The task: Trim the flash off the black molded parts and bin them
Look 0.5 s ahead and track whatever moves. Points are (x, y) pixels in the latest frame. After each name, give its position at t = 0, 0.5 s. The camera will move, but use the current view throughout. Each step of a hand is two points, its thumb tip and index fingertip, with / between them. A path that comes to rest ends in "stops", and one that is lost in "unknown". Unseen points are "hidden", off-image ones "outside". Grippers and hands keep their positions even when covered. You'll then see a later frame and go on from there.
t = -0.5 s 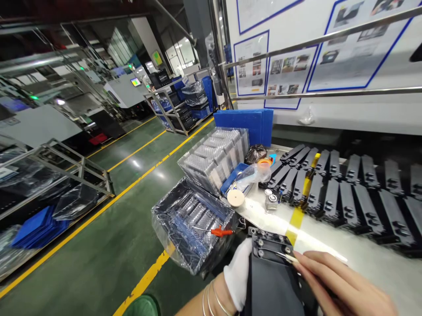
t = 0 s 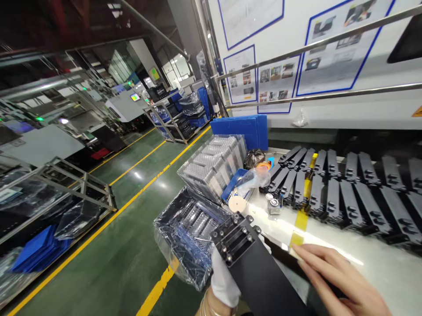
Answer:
small thin trimming tool: (292, 252) (284, 237)
right hand: (308, 267)/(291, 251) (294, 249)/(280, 236)

